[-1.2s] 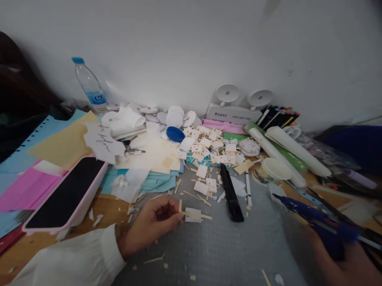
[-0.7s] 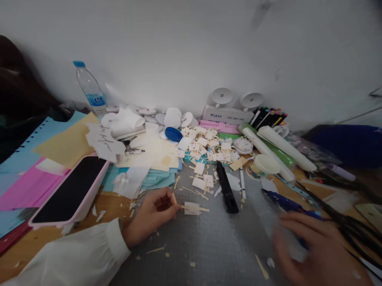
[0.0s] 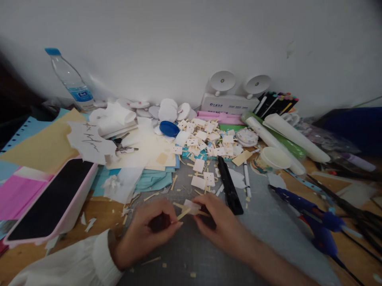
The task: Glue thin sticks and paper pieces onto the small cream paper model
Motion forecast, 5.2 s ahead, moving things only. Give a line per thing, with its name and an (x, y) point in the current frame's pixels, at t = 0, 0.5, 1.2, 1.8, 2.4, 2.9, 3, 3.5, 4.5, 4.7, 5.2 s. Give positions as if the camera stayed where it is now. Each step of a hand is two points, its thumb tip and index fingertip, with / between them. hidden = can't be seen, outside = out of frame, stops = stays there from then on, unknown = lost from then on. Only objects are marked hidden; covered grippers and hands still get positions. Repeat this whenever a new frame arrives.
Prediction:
blue hot glue gun: (315, 217) (315, 217) (315, 217) (315, 217) (315, 217) (315, 217) (315, 217) (315, 217) (315, 217) (315, 217) (348, 202)
small cream paper model: (192, 207) (193, 206) (192, 206) (186, 217) (184, 217) (187, 206) (187, 208) (187, 214) stops
thin cream stick: (183, 214) (184, 216) (183, 216) (176, 238) (177, 230) (179, 223) (181, 225) (181, 230) stops
thin cream stick: hidden hidden hidden hidden hidden hidden hidden hidden (179, 203) (176, 199) (178, 211)
left hand: (179, 222)/(173, 226) (182, 226)/(176, 230) (182, 226)/(176, 229) (179, 220)/(177, 227) (179, 221)/(177, 232) (184, 211)/(175, 230) (185, 213)/(174, 232) (178, 210)/(178, 237) (179, 206)/(178, 213) (174, 205)/(174, 206) (177, 216)/(177, 212)
right hand: (197, 217)/(192, 209) (196, 216)/(194, 206) (196, 217)/(194, 206) (192, 228)/(188, 219) (197, 224)/(191, 212) (208, 199)/(208, 199) (207, 199)/(208, 200) (212, 198)/(209, 200) unknown

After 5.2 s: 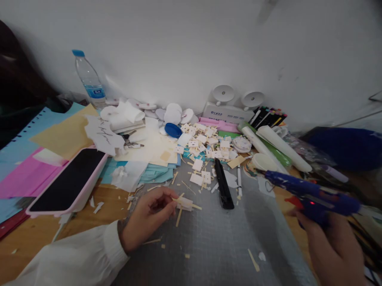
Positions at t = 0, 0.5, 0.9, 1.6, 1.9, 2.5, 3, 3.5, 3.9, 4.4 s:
blue hot glue gun: (316, 199) (243, 196) (229, 204) (225, 204) (224, 205) (225, 205) (246, 208) (269, 212) (289, 215) (289, 215)
thin cream stick: (180, 198) (180, 196) (181, 198) (182, 200) (181, 200) (182, 200) (183, 197) (186, 195) (203, 211) (209, 202)
left hand: (178, 202)/(178, 199) (178, 201)/(178, 199) (180, 204)/(180, 201) (180, 205)/(181, 203) (180, 205)/(181, 203) (180, 205)/(182, 203) (180, 200)/(179, 200) (180, 198)/(182, 199) (201, 217)/(197, 209) (193, 209)/(196, 206)
right hand: (297, 211)/(299, 208) (225, 198)/(231, 203) (219, 207)/(224, 207) stops

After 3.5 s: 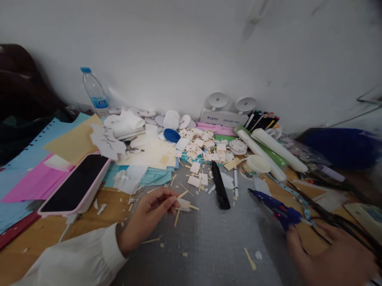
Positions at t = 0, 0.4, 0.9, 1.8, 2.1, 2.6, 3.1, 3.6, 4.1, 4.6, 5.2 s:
blue hot glue gun: (264, 210) (283, 213) stops
small cream paper model: (184, 205) (184, 205) (184, 204) (184, 214) (185, 220) (185, 220) (185, 224) (186, 220) (186, 219) (182, 220) (180, 222)
thin cream stick: (177, 218) hidden hidden (193, 229) (193, 237) (194, 237) (194, 240) (197, 235) (197, 234) (191, 232) (189, 240)
thin cream stick: (182, 195) (197, 208) (203, 200) (194, 215) (193, 221) (194, 223) (192, 222) (193, 218) (192, 218) (190, 220) (188, 220)
left hand: (177, 197)/(179, 198) (194, 212)/(192, 207) (189, 207)/(192, 205) (185, 211)/(187, 201) (186, 217)/(188, 205) (187, 220)/(188, 208) (188, 226)/(190, 212) (187, 222)/(187, 209) (188, 220)/(186, 208) (188, 215)/(183, 210) (188, 215)/(183, 211)

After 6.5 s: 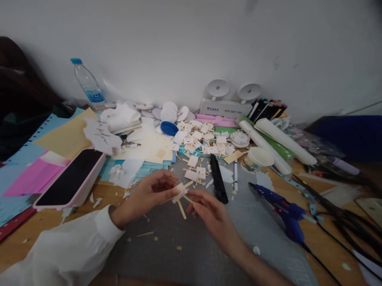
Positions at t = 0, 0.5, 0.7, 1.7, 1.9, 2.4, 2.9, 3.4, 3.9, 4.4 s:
black utility knife: (218, 180) (218, 180) (218, 180) (218, 180) (218, 180) (218, 180) (216, 174) (222, 172) (243, 188) (251, 207)
small cream paper model: (179, 191) (182, 206) (177, 219) (179, 200) (178, 200) (178, 202) (177, 200) (177, 200) (176, 203) (180, 204)
thin cream stick: (181, 209) (180, 233) (170, 258) (180, 214) (180, 214) (179, 215) (178, 214) (179, 214) (178, 216) (187, 215)
thin cream stick: (189, 199) (194, 218) (192, 245) (187, 210) (187, 211) (187, 211) (187, 209) (186, 211) (187, 211) (191, 208)
left hand: (179, 190)/(178, 182) (183, 206)/(182, 195) (177, 216)/(177, 203) (179, 195)/(181, 195) (173, 196)/(180, 194) (171, 209)/(188, 201) (170, 207)/(183, 201) (169, 208)/(184, 194) (170, 214)/(182, 197) (178, 215)/(189, 198)
right hand: (193, 202)/(188, 196) (204, 188)/(204, 196) (214, 182)/(212, 192) (205, 187)/(203, 190) (203, 188)/(200, 190) (210, 186)/(209, 202) (215, 183)/(216, 173) (224, 178)/(223, 170) (251, 186)/(242, 175) (252, 209)/(246, 189)

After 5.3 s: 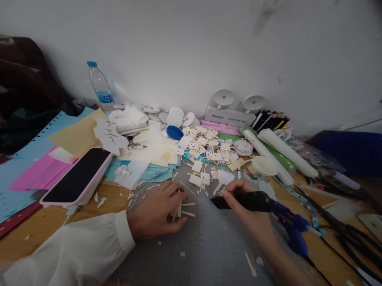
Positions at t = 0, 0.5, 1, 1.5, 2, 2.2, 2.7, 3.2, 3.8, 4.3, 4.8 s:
black utility knife: (244, 202) (237, 196) (231, 191) (226, 206) (222, 222) (223, 229) (223, 233) (218, 236) (209, 236) hidden hidden
thin cream stick: (188, 214) (187, 212) (188, 209) (191, 206) (191, 207) (191, 207) (190, 208) (190, 208) hidden hidden (190, 204)
left hand: (183, 218)/(190, 200) (178, 217)/(188, 200) (179, 211)/(185, 194) (181, 213)/(188, 201) (184, 217)/(190, 199) (184, 220)/(191, 202) (186, 222)/(191, 203) (186, 224)/(191, 202) (186, 227)/(192, 203) (185, 226)/(192, 206) (183, 209)/(191, 197)

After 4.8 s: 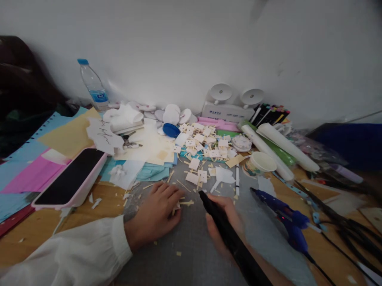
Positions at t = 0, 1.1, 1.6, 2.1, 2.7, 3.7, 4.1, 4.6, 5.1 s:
black utility knife: hidden (208, 242) (207, 246) (204, 249) (219, 241) (235, 233) (235, 240) (235, 215) (241, 210)
thin cream stick: hidden hidden hidden hidden hidden (194, 211) (194, 216) (181, 221) hidden
left hand: (179, 208)/(187, 195) (178, 218)/(187, 207) (179, 219)/(187, 210) (180, 219)/(189, 208) (179, 211)/(188, 209) (192, 210)/(182, 199) (190, 215)/(185, 202) (182, 220)/(175, 208) (183, 219)/(197, 202)

